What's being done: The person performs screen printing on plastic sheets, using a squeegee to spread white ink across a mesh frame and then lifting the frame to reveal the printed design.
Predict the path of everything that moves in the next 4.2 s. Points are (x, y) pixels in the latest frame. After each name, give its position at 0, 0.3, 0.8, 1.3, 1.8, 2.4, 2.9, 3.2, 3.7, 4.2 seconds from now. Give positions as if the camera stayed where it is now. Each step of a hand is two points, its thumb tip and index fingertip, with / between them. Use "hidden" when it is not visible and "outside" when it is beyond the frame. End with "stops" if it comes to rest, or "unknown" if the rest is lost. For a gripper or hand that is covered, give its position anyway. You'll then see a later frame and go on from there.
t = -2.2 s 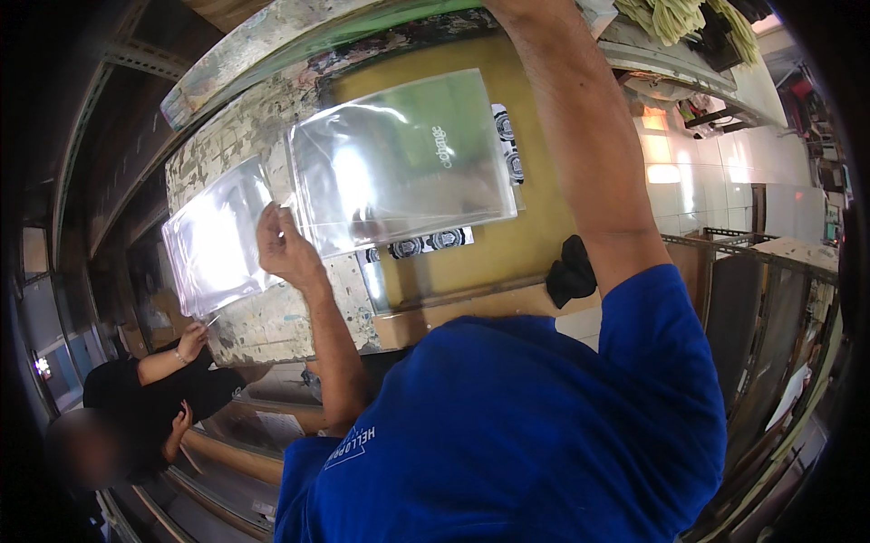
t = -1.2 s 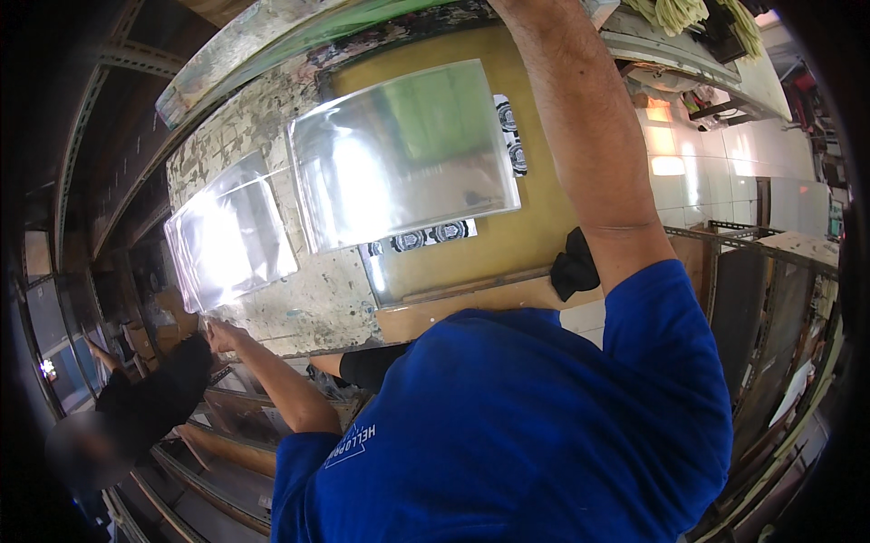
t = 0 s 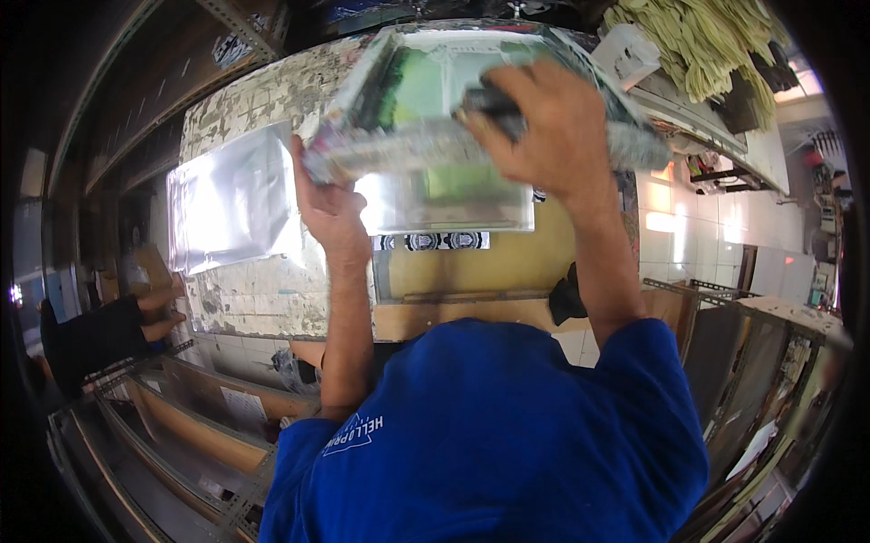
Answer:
screen printing frame with green mesh: (476, 102) (479, 135) (474, 133) (470, 134) (476, 131) (474, 125) (463, 41) (465, 29) (470, 27) (428, 33)
small black squeegee: (489, 106) (481, 179) (478, 156) (473, 48) (469, 49) (480, 191) outside outside outside outside
clear plastic sheet: (428, 201) (428, 201) (428, 201) (428, 201) (428, 201) (428, 201) (428, 201) (428, 201) (380, 162) (246, 227)
left hand: (360, 175)/(305, 142) (408, 242)/(378, 216) (421, 250)/(383, 225) (421, 251)/(382, 225) (423, 251)/(383, 228) (394, 228)/(356, 212) (357, 214)/(333, 213) (357, 220)/(348, 217) (278, 195)/(275, 193) (205, 290)/(204, 293)
right hand: (475, 113)/(489, 79) (475, 182)/(476, 159) (483, 171)/(467, 132) (476, 56)/(471, 33) (472, 59)/(464, 42) (475, 202)/(477, 173) (452, 3)/outside outside outside outside

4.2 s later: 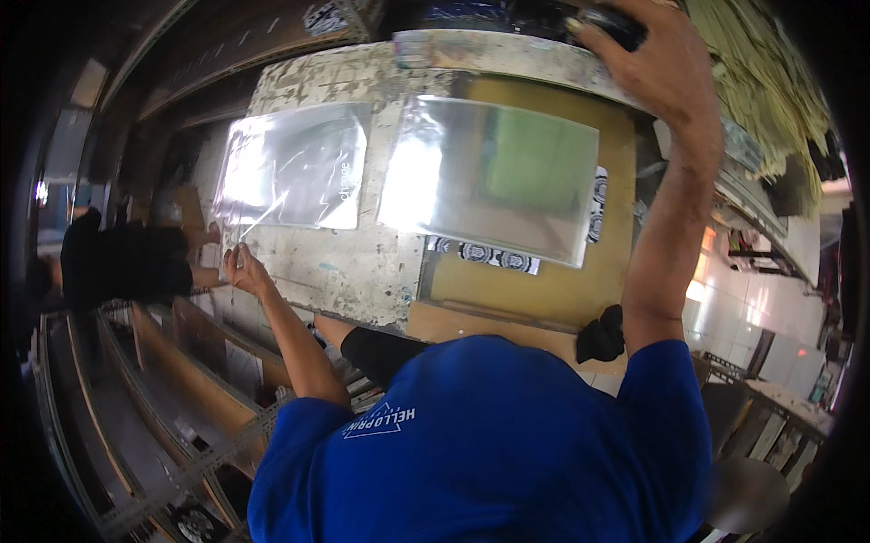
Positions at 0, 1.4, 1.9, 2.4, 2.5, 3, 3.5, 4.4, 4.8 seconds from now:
screen printing frame with green mesh: (544, 61) (539, 160) (542, 157) (552, 156) (553, 149) (574, 65) stops
small black squeegee: (612, 26) (540, 195) (556, 130) (550, 227) (568, 201) hidden hidden hidden hidden
left hand: (240, 248)/(237, 250) (471, 261)/(441, 231) (468, 260)/(439, 228) (458, 240)/(427, 212) (449, 215)/(414, 188) (420, 229)/(399, 221) (418, 229)/(406, 227) (399, 221)/(386, 212) (393, 203)/(374, 189)
right hand: (583, 25)/(600, 13) (544, 212)/(540, 171) (561, 137)/(557, 113) (543, 230)/(555, 208) (551, 204)/(572, 181) (589, 21)/(604, 4) (586, 19)/outside (580, 17)/outside (586, 20)/outside

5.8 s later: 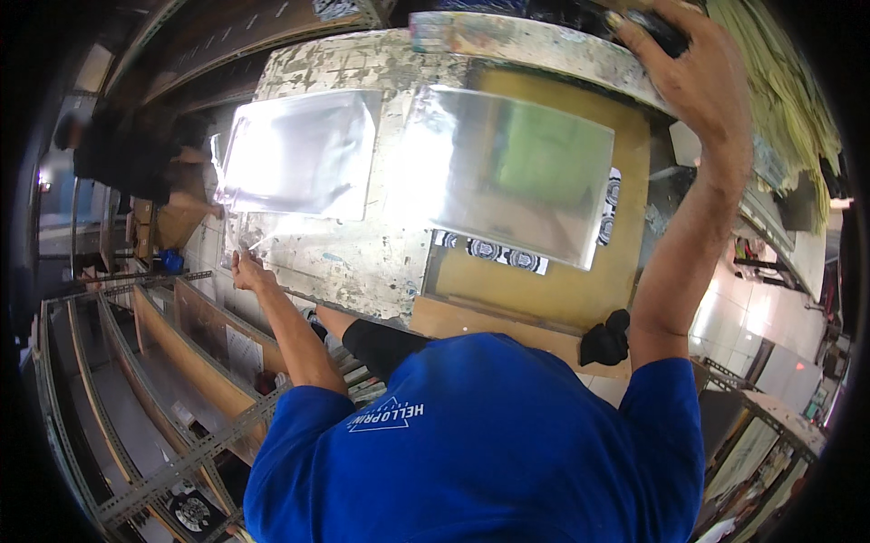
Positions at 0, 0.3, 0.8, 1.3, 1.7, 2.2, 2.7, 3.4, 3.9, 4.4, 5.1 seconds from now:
screen printing frame with green mesh: (564, 52) (550, 47) (558, 108) (560, 156) (561, 155) (562, 158) (562, 160) (603, 85) (608, 84) (611, 89) (593, 101)
small black squeegee: (655, 30) (661, 39) (628, 149) (550, 218) (552, 204) (573, 123) (556, 221) (640, 47) (640, 47) (641, 52) (626, 63)
clear plastic sheet: (306, 190) (290, 203) (307, 185) (307, 185) (307, 185) (307, 185) (307, 185) hidden hidden hidden hidden
clear plastic sheet: (506, 174) (506, 174) (506, 174) (506, 174) (506, 174) (506, 174) (506, 174) (506, 174) (506, 170) (360, 156) (313, 183)
left hand: (245, 250)/(237, 249) (235, 258)/(228, 261) (431, 181)/(391, 144) (475, 253)/(448, 218) (475, 255)/(448, 224) (475, 254)/(447, 221) (464, 248)/(441, 220) (416, 215)/(403, 208) (415, 169)/(412, 164) (283, 202)/(281, 198) (259, 228)/(247, 238)
right hand: (617, 23)/(641, 8) (631, 36)/(651, 17) (608, 148)/(632, 134) (555, 219)/(552, 186) (552, 217)/(549, 177) (573, 133)/(573, 106) (556, 232)/(556, 208) (615, 45)/(647, 46) (616, 38)/(647, 44) (613, 43)/(644, 47) (608, 65)/(641, 54)

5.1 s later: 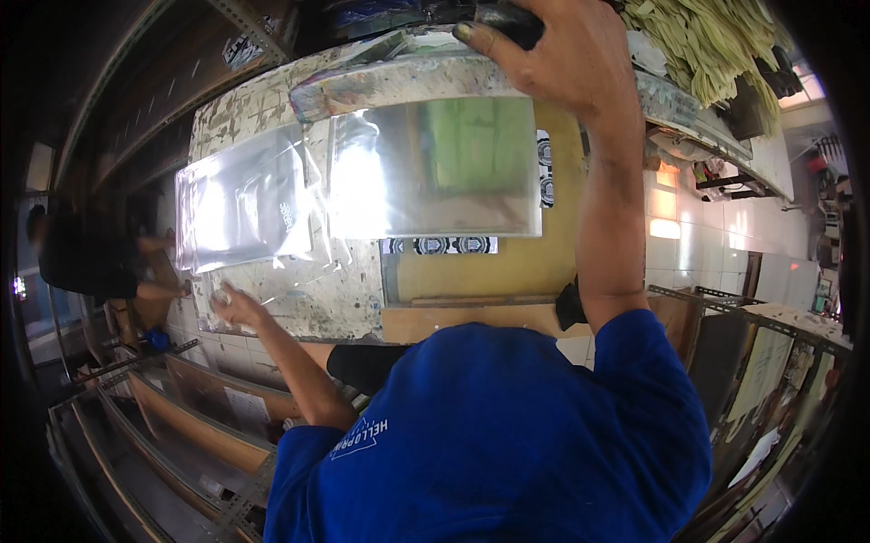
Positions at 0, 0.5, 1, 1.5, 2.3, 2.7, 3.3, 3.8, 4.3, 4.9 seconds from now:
screen printing frame with green mesh: (483, 71) (491, 132) (492, 138) (491, 138) (479, 107) (477, 16) (478, 12) (470, 11) (444, 40) (485, 136)
small black squeegee: (506, 24) (505, 187) (494, 184) (497, 95) (511, 119) hidden hidden hidden outside (498, 186)
clear plastic sheet: (435, 170) (435, 170) (435, 170) (435, 170) (435, 170) (435, 170) (429, 163) (280, 191) (256, 220) (256, 220)
left hand: (227, 274)/(219, 286) (411, 235)/(365, 192) (421, 252)/(400, 232) (420, 250)/(396, 230) (367, 190)/(338, 166) (367, 219)/(350, 212) (345, 173)/(344, 171) (239, 244)/(236, 243) (226, 264)/(214, 279) (434, 247)/(392, 204)
right hand: (486, 32)/(520, 11) (489, 192)/(506, 172) (503, 201)/(489, 158) (502, 104)/(492, 77) (494, 132)/(516, 101) outside outside outside (485, 9)/outside (492, 193)/(499, 167)

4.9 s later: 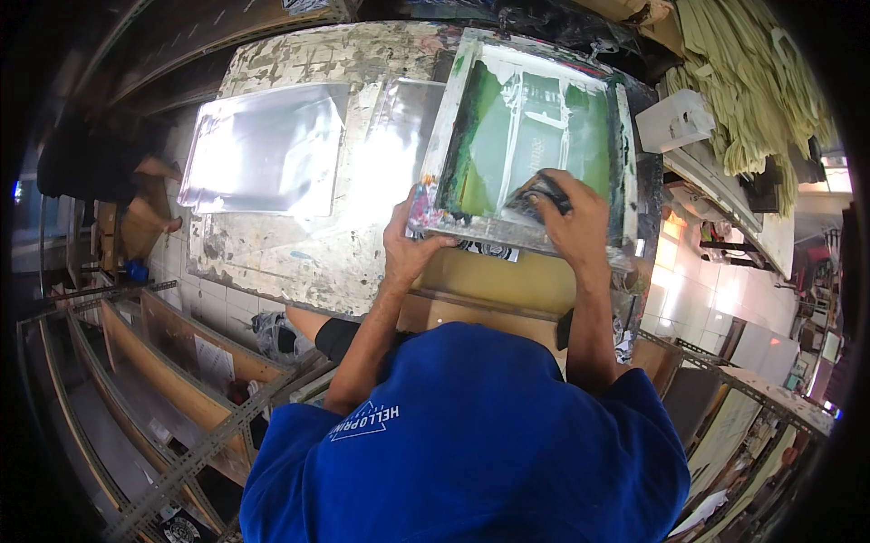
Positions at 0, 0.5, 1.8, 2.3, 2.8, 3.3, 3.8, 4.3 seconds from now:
screen printing frame with green mesh: (533, 147) (528, 149) (561, 97) (579, 33) (581, 30) (574, 31) (553, 31) (544, 120)
small black squeegee: (537, 197) (527, 167) (602, 82) hidden hidden hidden (629, 11) (572, 151)
clear plastic sheet: (401, 143) (401, 143) (401, 143) (401, 143) (450, 154) (292, 166) (271, 180) (272, 177)
left hand: (454, 243)/(420, 190) (449, 247)/(418, 212) (411, 153)/(393, 126) (399, 198)/(391, 192) (347, 147)/(342, 141) (237, 227)/(238, 229) (219, 240)/(210, 253) (462, 190)/(405, 122)
right hand: (530, 203)/(541, 180) (531, 183)/(529, 143) (576, 87)/(600, 65) outside outside outside (597, 6)/outside (557, 159)/(577, 131)

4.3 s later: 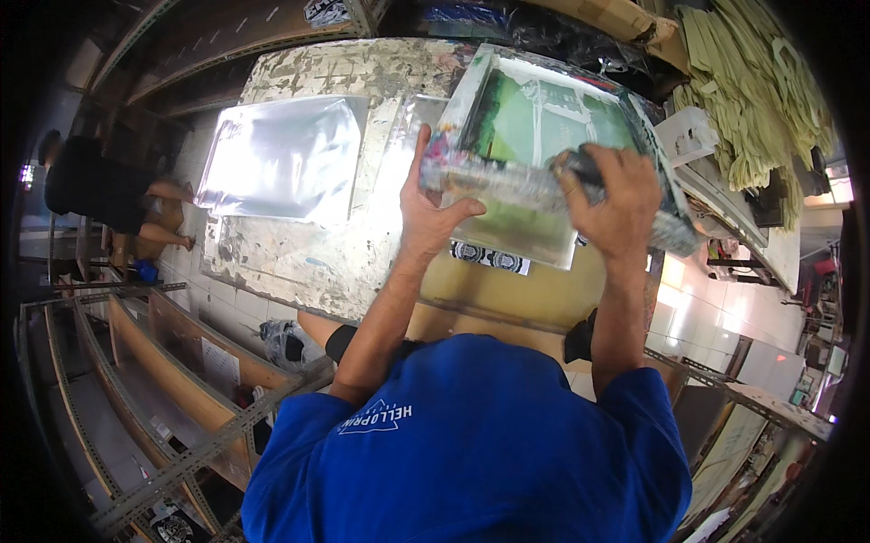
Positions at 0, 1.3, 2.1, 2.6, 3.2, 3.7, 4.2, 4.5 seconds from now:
screen printing frame with green mesh: (555, 136) (541, 167) (558, 130) (585, 51) (587, 47) (569, 45) (561, 92) (553, 143)
small black squeegee: (580, 166) (549, 134) (593, 158) (633, 27) (634, 25) (636, 23) (630, 70) (576, 184)
clear plastic sheet: (489, 217) (489, 217) (489, 217) (489, 217) (466, 168) (296, 180) stops
left hand: (475, 203)/(423, 135) (466, 260)/(434, 219) (453, 192)/(422, 156) (412, 214)/(404, 208) (364, 158)/(357, 152) (244, 229)/(239, 234) (312, 177)/(282, 168) (487, 221)/(437, 161)
right hand: (566, 173)/(585, 146) (553, 143)/(552, 126) (571, 158)/(599, 139) (605, 24)/(623, 7) (601, 13)/(630, 9) (602, 19)/outside (595, 73)/(620, 52) (556, 187)/(578, 162)

